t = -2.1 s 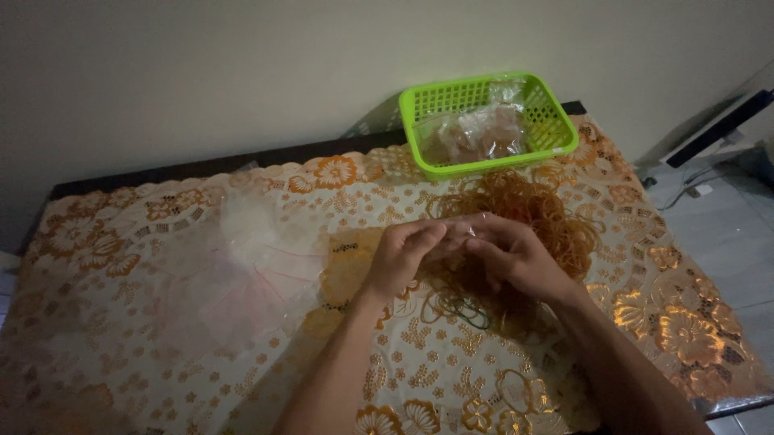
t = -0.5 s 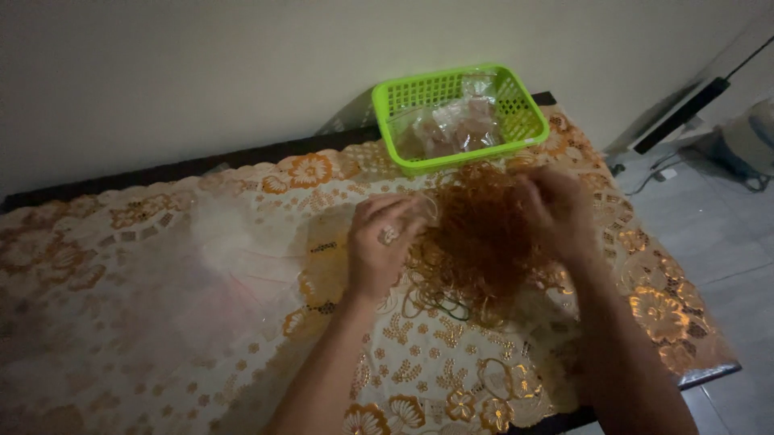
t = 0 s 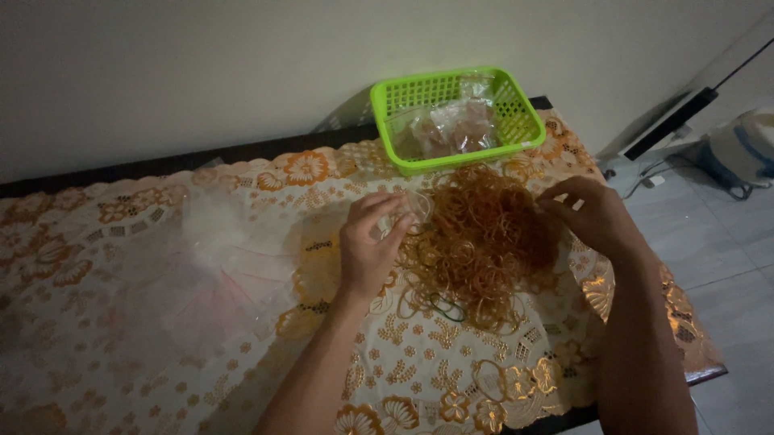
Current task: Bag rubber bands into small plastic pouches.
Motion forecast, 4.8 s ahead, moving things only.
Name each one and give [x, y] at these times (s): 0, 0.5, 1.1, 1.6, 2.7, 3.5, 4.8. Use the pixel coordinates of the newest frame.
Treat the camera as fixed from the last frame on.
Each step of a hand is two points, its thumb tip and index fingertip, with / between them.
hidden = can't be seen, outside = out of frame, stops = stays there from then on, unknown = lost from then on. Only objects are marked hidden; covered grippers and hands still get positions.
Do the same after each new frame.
small clear plastic pouch: [403, 214] [404, 217] [411, 221] [420, 228] [433, 230] [436, 219] [428, 226]
orange rubber band: [543, 205] [546, 199] [511, 200] [445, 229] hidden hidden hidden
left hand: [411, 219]/[404, 199] [413, 221]/[408, 201] [416, 225]/[415, 207] [421, 230]/[422, 209] [431, 244]/[440, 210] [418, 222]/[419, 202] [437, 233]/[433, 210]
right hand: [544, 204]/[541, 202] [550, 191]/[549, 191] [517, 195]/[528, 183] [455, 221]/[456, 214] [440, 240]/[424, 243] [456, 218]/[447, 215] [436, 245]/[442, 183]

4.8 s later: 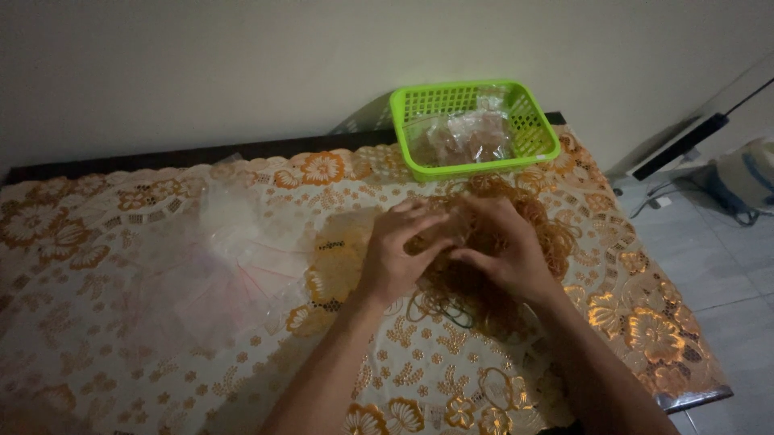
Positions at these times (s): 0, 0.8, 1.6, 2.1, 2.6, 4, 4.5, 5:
small clear plastic pouch: [445, 230] [425, 219] [426, 219] [433, 225] [445, 235] [447, 251] stops
orange rubber band: hidden hidden [554, 197] [541, 203] [467, 230] hidden hidden hidden
left hand: [453, 237]/[451, 214] [438, 228]/[430, 205] [436, 225]/[431, 206] [439, 232]/[436, 212] [449, 239]/[450, 218] [443, 254]/[467, 231] [448, 256]/[463, 229] [451, 254]/[466, 226]
right hand: [451, 249]/[462, 188] [555, 194]/[558, 189] [555, 183]/[560, 185] [541, 194]/[550, 185] [475, 219]/[478, 212] [437, 265]/[445, 259] [437, 263]/[444, 258] [444, 257]/[446, 259]

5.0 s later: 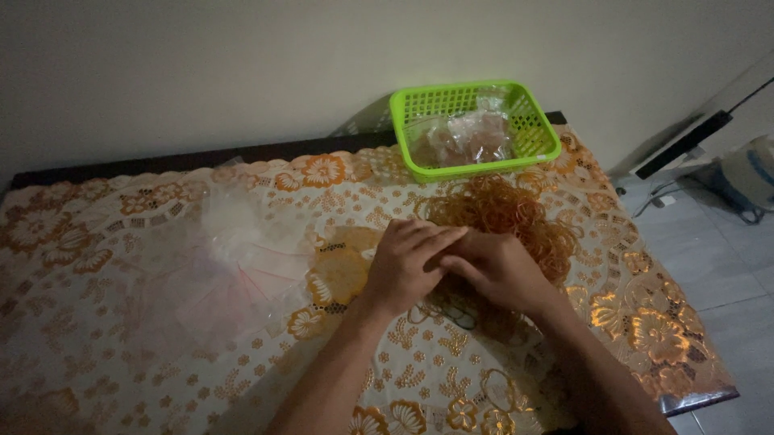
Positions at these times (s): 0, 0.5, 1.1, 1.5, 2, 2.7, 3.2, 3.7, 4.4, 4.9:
small clear plastic pouch: [447, 251] [463, 229] [459, 235] [449, 228] [449, 229] [433, 218] [437, 220] [442, 219] [457, 231] [461, 231]
orange rubber band: hidden hidden hidden hidden hidden [524, 204] [526, 200] [483, 221] hidden hidden
left hand: [451, 257]/[464, 229] [451, 250]/[449, 205] [437, 229]/[434, 204] [430, 220]/[427, 198] [444, 235]/[447, 212] [436, 218]/[438, 194] [437, 222]/[438, 200] [439, 226]/[440, 204] [446, 235]/[456, 215] [457, 244]/[463, 223]
right hand: [444, 260]/[446, 262] [472, 230]/[466, 232] [471, 221]/[462, 239] [474, 227]/[457, 216] [472, 244]/[461, 228] [533, 202]/[523, 196] [527, 191]/[531, 185] [483, 214]/[488, 209] [475, 234]/[456, 225] [465, 229]/[482, 219]

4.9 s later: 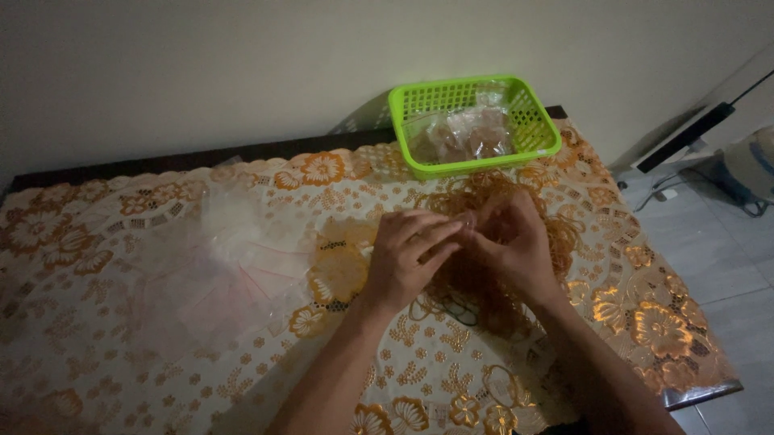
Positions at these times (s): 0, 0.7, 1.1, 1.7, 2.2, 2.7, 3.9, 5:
small clear plastic pouch: [460, 231] [451, 235] [448, 245] [438, 246] [443, 248] [448, 242] [451, 241] [443, 240]
left hand: [457, 244]/[461, 223] [446, 243]/[440, 238] [445, 241]/[445, 233] [436, 234]/[434, 243] [443, 231]/[446, 228] [446, 231]/[446, 218] [440, 224]/[442, 225] [438, 232]/[438, 228]
right hand: [464, 229]/[481, 219] [464, 230]/[468, 224] [465, 235]/[464, 235] [450, 232]/[449, 232] [449, 245]/[449, 238] [443, 244]/[449, 224] [465, 221]/[460, 220] [452, 229]/[451, 227]

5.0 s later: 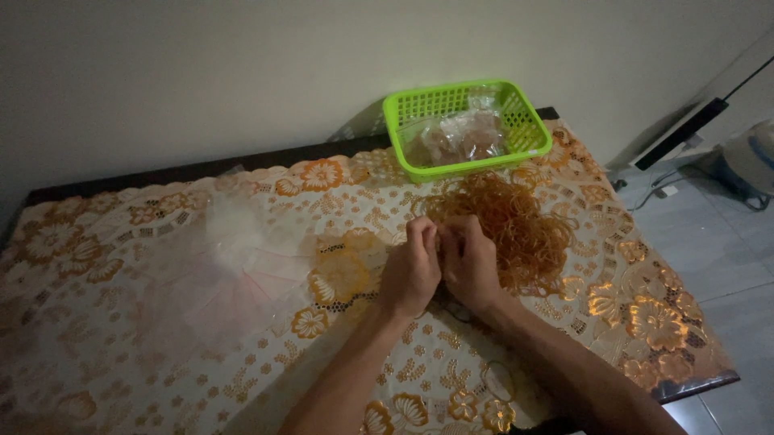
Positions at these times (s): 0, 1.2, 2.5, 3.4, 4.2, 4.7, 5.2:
small clear plastic pouch: [438, 240] [486, 138] [410, 163] stops
small clear plastic pouch: hidden hidden [229, 260] [413, 234] [428, 237] [421, 232] [426, 217]
left hand: [433, 233]/[433, 229] [416, 220]/[427, 234] [246, 277]/[244, 263] [411, 242]/[412, 236] [418, 246]/[417, 235] [414, 242]/[422, 227] [432, 250]/[434, 223]
right hand: [448, 231]/[447, 228] [513, 113]/[509, 128] [418, 247]/[416, 230] [417, 237]/[425, 236] [435, 238]/[438, 230] [432, 237]/[428, 230] [442, 232]/[435, 220]

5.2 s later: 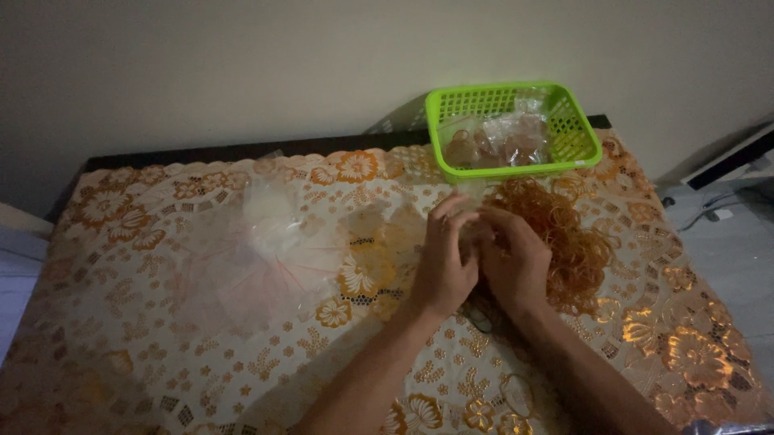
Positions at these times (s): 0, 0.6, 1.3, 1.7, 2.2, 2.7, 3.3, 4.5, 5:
small clear plastic pouch: [470, 208] [499, 231] [490, 233] [462, 220] [464, 222] [478, 228] [486, 235] [482, 253] [467, 228]
orange rubber band: hidden hidden hidden [570, 210] [548, 217] [521, 229] [497, 230] hidden hidden
left hand: [474, 243]/[480, 214] [487, 244]/[494, 210] [495, 241]/[494, 215] [465, 219]/[461, 196] [469, 224]/[467, 200] [478, 232]/[480, 208] [481, 238]/[491, 215] [489, 247]/[499, 224] [475, 226]/[476, 209]
right hand: [486, 226]/[480, 212] [506, 221]/[503, 212] [505, 218]/[504, 211] [563, 210]/[572, 205] [549, 212]/[560, 213] [523, 221]/[530, 214] [515, 232]/[510, 228] [480, 259]/[481, 257] [579, 206]/[588, 212]

